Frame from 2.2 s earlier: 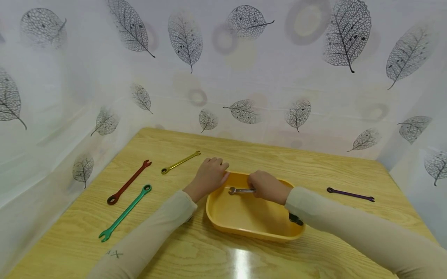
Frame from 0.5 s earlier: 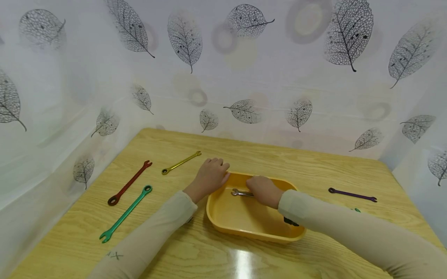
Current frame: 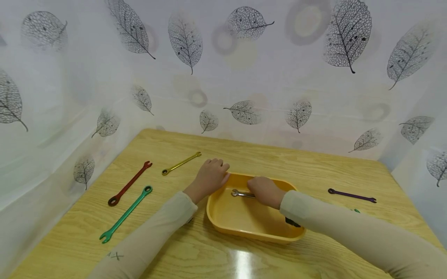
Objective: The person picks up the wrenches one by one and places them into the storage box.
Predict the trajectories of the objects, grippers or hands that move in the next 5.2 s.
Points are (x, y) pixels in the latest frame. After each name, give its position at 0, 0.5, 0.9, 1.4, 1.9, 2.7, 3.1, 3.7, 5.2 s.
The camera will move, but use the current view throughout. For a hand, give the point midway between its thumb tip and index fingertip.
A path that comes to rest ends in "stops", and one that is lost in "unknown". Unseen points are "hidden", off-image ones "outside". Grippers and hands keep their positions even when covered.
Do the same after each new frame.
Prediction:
right hand: (255, 193) (256, 194) (254, 196) (258, 189) (267, 184) (294, 182) (314, 178) (337, 187) (370, 214)

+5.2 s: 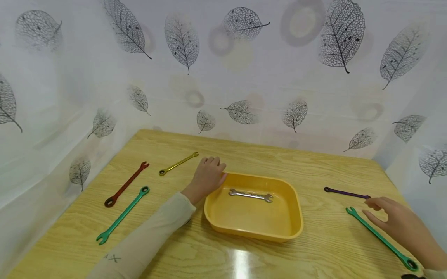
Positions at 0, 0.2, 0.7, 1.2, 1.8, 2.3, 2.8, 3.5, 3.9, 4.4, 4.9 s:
right hand: (365, 211) (367, 213) (371, 217) (374, 222) (371, 224) (370, 227) (369, 231) (371, 232) (373, 234) stops

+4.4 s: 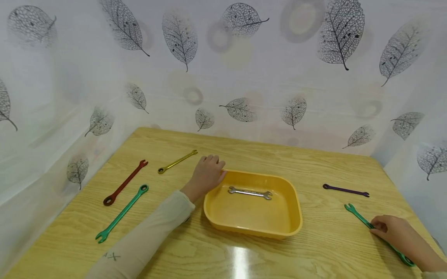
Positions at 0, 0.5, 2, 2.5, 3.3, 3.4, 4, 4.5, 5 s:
green wrench: (379, 234) (379, 234) (379, 234) (379, 234) (380, 235) (380, 234) (377, 227) (374, 222) (370, 212)
right hand: (372, 231) (372, 232) (378, 237) (379, 239) (379, 240) (379, 240) (380, 234) (380, 229) (379, 219)

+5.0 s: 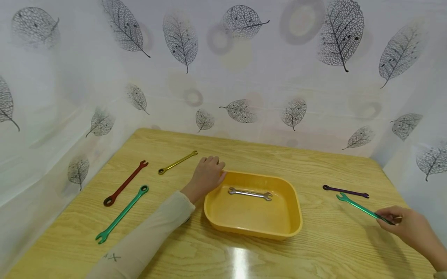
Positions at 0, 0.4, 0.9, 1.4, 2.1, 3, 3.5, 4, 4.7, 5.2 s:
green wrench: (369, 212) (361, 201) (344, 184) (322, 179) (290, 175) (257, 179) (248, 183) (245, 188) (243, 190) (242, 192)
right hand: (378, 220) (370, 208) (354, 193) (331, 185) (300, 181) (267, 183) (256, 186) (250, 191) (246, 194) (245, 194)

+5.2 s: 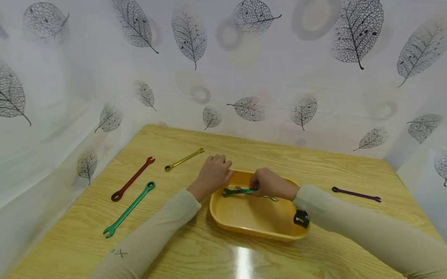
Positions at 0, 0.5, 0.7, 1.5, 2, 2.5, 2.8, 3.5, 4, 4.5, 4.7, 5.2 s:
green wrench: (249, 191) (249, 192) (249, 193) (252, 198) stops
right hand: (252, 194) (251, 195) (251, 196) (254, 199) (255, 201) (255, 202) (255, 201) (253, 198) (256, 189) (267, 182) (274, 179) (303, 169)

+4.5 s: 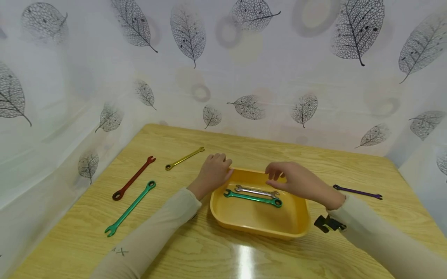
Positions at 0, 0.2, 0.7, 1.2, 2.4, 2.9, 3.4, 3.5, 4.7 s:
right hand: (266, 181) (273, 178) (302, 167) (333, 168) (357, 186) (361, 189) (361, 192) (360, 192) (361, 196)

